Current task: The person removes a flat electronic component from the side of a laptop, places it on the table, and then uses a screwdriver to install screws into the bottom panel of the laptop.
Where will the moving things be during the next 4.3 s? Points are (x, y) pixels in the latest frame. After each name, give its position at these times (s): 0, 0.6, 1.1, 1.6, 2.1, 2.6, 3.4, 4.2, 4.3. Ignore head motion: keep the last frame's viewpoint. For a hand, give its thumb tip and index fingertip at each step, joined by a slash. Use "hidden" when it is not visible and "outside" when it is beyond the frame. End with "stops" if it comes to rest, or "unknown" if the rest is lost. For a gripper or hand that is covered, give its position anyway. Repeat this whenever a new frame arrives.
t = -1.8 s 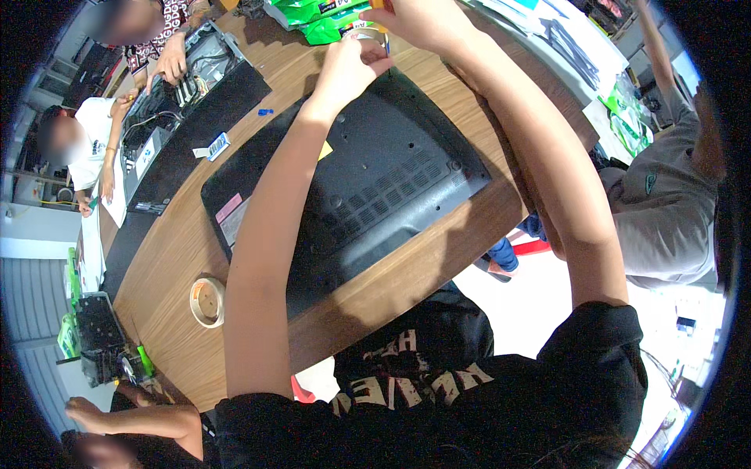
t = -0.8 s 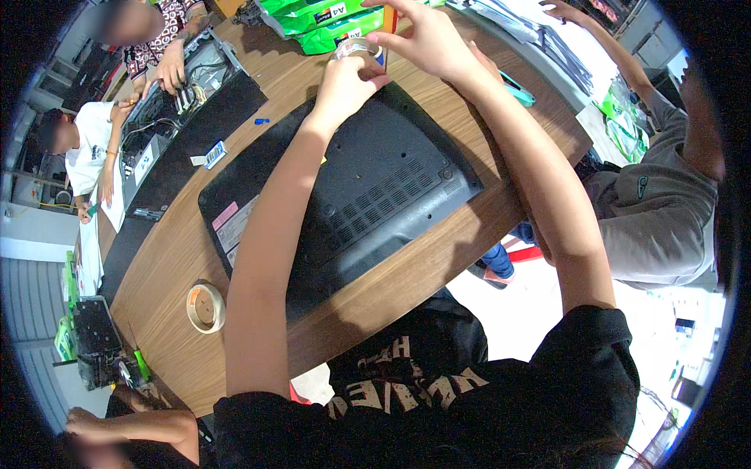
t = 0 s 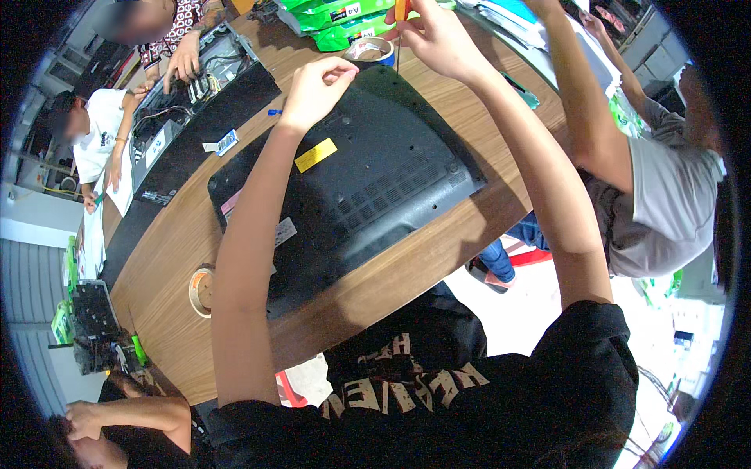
orange-handled screwdriver: (400, 21) (397, 31) (389, 31) (392, 27) (388, 41) (389, 37) (392, 31) (397, 26) (394, 25)
left hand: (352, 74)/(355, 70) (379, 76)/(380, 72) (394, 75)/(393, 69) (396, 76)/(385, 72) (393, 68)/(393, 64) (395, 68)/(397, 60) (395, 71)/(392, 65) (384, 85)/(382, 78) (383, 85)/(380, 86)
right hand: (406, 29)/outside (402, 38)/(387, 1) (389, 35)/(379, 6) (378, 20)/(381, 3) (379, 24)/(369, 12) (395, 22)/(395, 12) (393, 25)/outside (405, 3)/outside outside

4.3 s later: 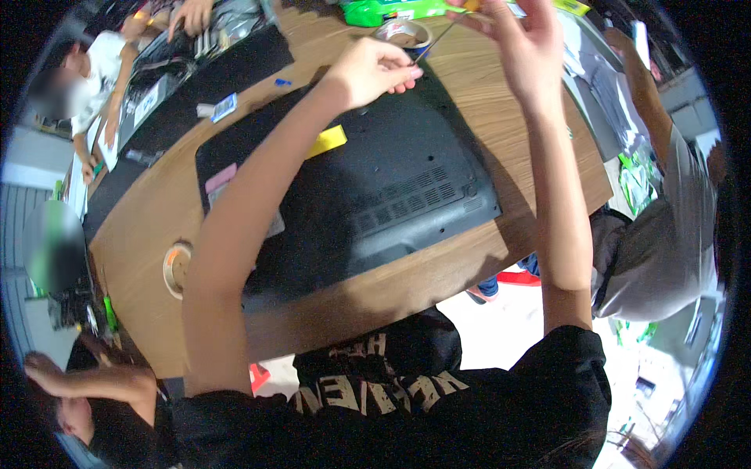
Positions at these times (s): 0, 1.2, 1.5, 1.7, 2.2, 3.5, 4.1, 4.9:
orange-handled screwdriver: (458, 18) (565, 227) (513, 140) (502, 144) (503, 156) (534, 147) stops
black laptop: (354, 176) (354, 176) (354, 176) (334, 163) (328, 175) (339, 181) (344, 187) (344, 187)
left hand: (420, 79)/(415, 78) (188, 259)/(184, 254) (225, 202)/(204, 185) (230, 198)/(233, 212) (220, 205)/(228, 215) (229, 258)/(242, 243) (240, 257)/(252, 247) (211, 257)/(201, 234)
right hand: outside (594, 213)/(604, 172) (493, 132)/(502, 131) (481, 140)/(497, 143) (481, 146)/(493, 149) (511, 142)/(521, 149) (518, 143)/(525, 146) (513, 144)/(519, 149)

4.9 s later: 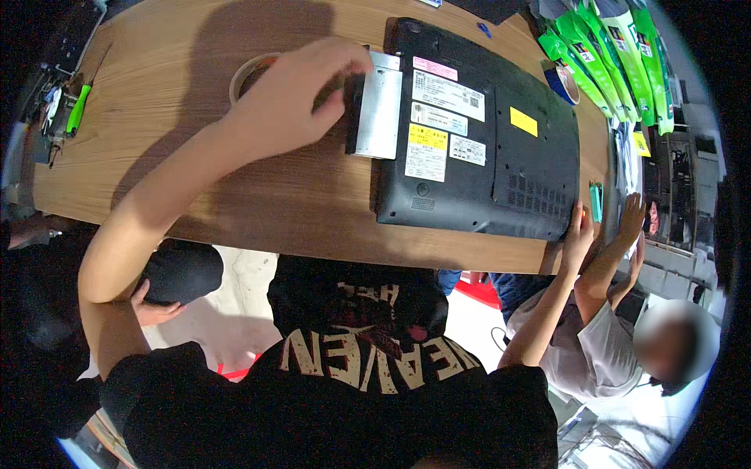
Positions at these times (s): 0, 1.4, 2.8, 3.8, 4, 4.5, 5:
orange-handled screwdriver: (584, 213) hidden (617, 248) (561, 268) (580, 272) (569, 250) (603, 194)
silver optical drive: (375, 106) (291, 70) (479, 168) stops
left hand: (348, 98)/(367, 67) (252, 37)/(271, 39) (433, 235)/(472, 137) (390, 203)/(385, 169) (390, 224)/(394, 234) (404, 205)/(421, 221) (490, 246)/(503, 232)
right hand: (580, 202)/(574, 207) (575, 201)/(569, 205) (617, 237)/(622, 229) (554, 287)/(568, 295) (584, 298)/(588, 299) (595, 282)/(595, 259) (645, 210)/(623, 200)

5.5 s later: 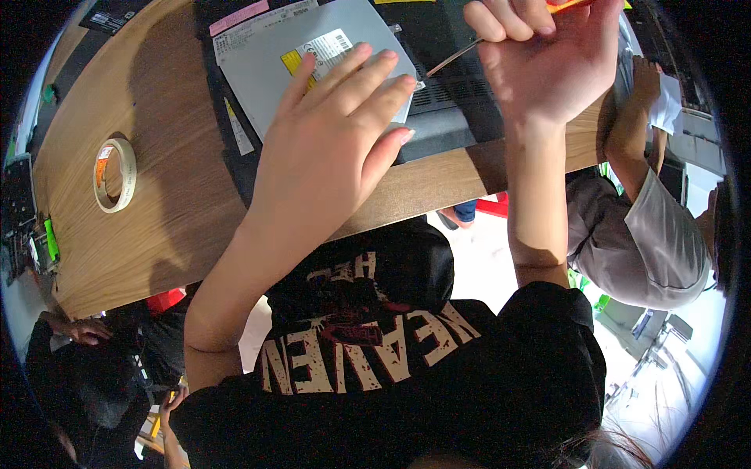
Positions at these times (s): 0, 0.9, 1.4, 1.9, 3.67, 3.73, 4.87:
orange-handled screwdriver: (522, 20) (486, 35) (513, 21) hidden (446, 58) (445, 55) (542, 89)
left hand: (396, 132)/(409, 85) (399, 127)/(412, 82) (387, 120)/(405, 78) (439, 63)/(455, 38) (443, 64)/(445, 60) (441, 65)/(441, 60) (475, 106)/(481, 94)

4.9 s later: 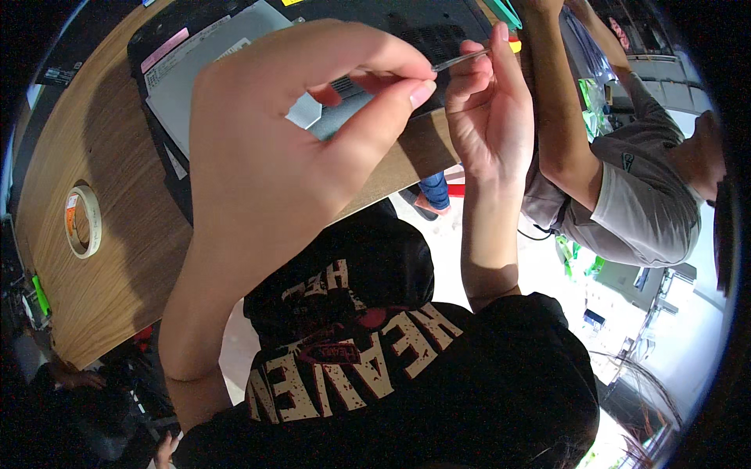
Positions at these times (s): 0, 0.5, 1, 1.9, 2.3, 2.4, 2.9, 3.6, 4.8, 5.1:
orange-handled screwdriver: (481, 53) (502, 127) (501, 108) (476, 85) (464, 68) (461, 53) (442, 45) outside outside outside
left hand: (397, 89)/(402, 73) (358, 145)/(367, 131) (277, 180)/(278, 158) (305, 214)/(287, 169) (301, 207)/(285, 165) (303, 208)/(287, 166) (306, 203)/(290, 158) (309, 196)/(295, 151) (323, 190)/(309, 153) (323, 187)/(310, 146)
right hand: (511, 39)/(483, 47) (496, 120)/(471, 101) (429, 103)/(457, 83) (392, 103)/(444, 78) (387, 94)/(413, 66) (379, 92)/(399, 64) (348, 96)/(353, 88) outside outside outside

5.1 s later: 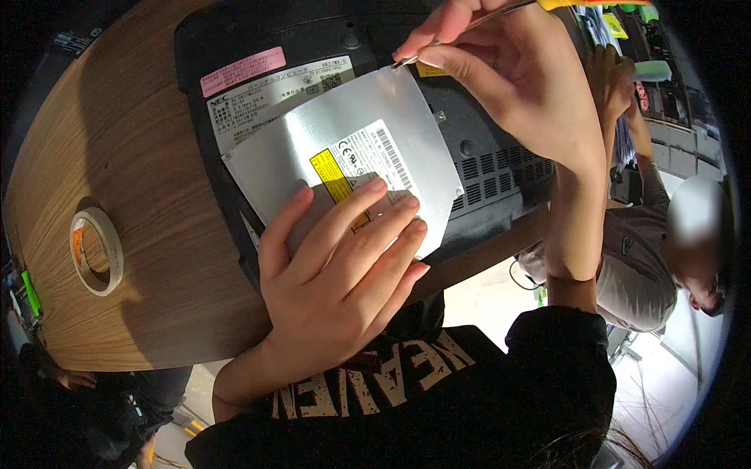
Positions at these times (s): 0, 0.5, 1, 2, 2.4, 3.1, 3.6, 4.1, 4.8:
orange-handled screwdriver: (516, 7) (461, 11) (471, 4) (598, 227) (595, 196) (539, 117) (533, 120) (551, 88) hidden
silver optical drive: (349, 164) (349, 164) (349, 164) (372, 216) (340, 199) (340, 215) (331, 240) stops
left hand: (412, 271)/(409, 235) (395, 271)/(407, 244) (227, 160)/(202, 95) (336, 294)/(368, 300) (320, 284)/(339, 279) (326, 309)/(311, 252) (330, 306)/(215, 167) (354, 309)/(261, 183) (378, 245)/(342, 119)
right hand: (428, 47)/(450, 32) (420, 57)/(435, 42) (435, 48)/(440, 33) (559, 212)/(560, 204) (552, 174)/(541, 163) (460, 122)/(482, 114) (469, 120)/(490, 114) (523, 121)/(506, 93) (511, 170)/(471, 148)

